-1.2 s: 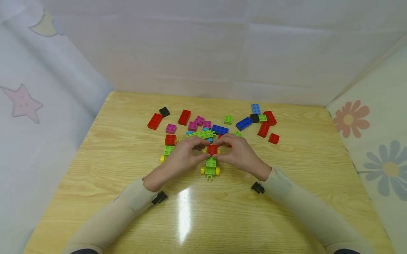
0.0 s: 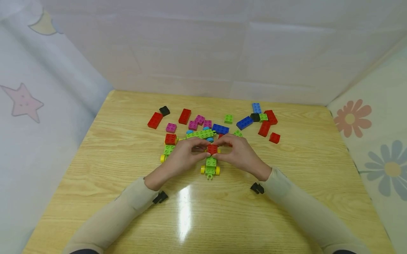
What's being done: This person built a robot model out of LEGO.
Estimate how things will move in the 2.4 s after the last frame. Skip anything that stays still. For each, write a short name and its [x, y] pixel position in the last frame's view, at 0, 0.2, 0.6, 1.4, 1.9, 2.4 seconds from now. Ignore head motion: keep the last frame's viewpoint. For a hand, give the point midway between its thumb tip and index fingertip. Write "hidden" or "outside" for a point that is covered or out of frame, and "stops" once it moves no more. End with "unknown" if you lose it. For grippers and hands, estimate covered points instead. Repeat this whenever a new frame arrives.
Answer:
left hand: [205, 150] [205, 150] [200, 150] [198, 148] [198, 148] [196, 143]
right hand: [207, 152] [207, 151] [215, 146] [229, 141] [230, 142] [241, 137]

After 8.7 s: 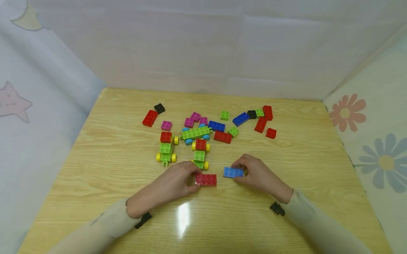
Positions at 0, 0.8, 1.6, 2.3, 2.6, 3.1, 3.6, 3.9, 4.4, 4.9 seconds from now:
small red square brick: [201, 145] [201, 145] [202, 142] [202, 142] [201, 139] [200, 136] stops
green car base with yellow wheels: [200, 156] [201, 155] [203, 153] [203, 152] [202, 150] stops
red 2x4 brick: [206, 180] [212, 180] [218, 176] [219, 179] [218, 175] [217, 171] stops
left hand: [196, 182] [200, 179] [207, 178] [207, 180] [207, 176] [207, 173] [207, 173] [210, 172] stops
right hand: [228, 175] [222, 181] [221, 179] [221, 181] [221, 178] [220, 175] [221, 175] [220, 174] [240, 146] [259, 128]

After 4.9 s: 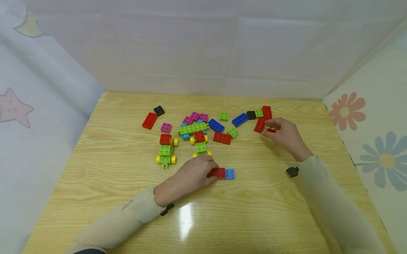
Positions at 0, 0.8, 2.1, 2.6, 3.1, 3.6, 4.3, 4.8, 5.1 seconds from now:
red 2x4 brick: [259, 126] [260, 125] [258, 128] [259, 128] [252, 142] [240, 165] [234, 173] stops
right hand: [258, 128] [255, 123] [252, 128] [253, 129] [245, 143] [234, 166] [227, 175] [223, 176] [224, 177]

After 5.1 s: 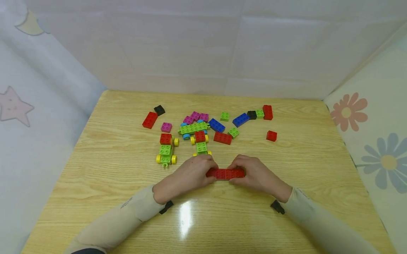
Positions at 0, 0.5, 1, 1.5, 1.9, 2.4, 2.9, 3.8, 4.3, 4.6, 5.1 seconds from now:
red 2x4 brick: [216, 174] [216, 174] [216, 174] [215, 174] [215, 174] [215, 175] [206, 168] [171, 133] stops
red 2x4 brick: [235, 174] [235, 174] [235, 174] [235, 173] [235, 174] [235, 174] [227, 166] [194, 132] stops
left hand: [211, 175] [211, 175] [211, 175] [204, 175] [200, 176] [201, 177] [192, 171] [157, 135] stops
right hand: [224, 177] [224, 177] [224, 177] [230, 175] [234, 176] [233, 176] [226, 168] [193, 134] stops

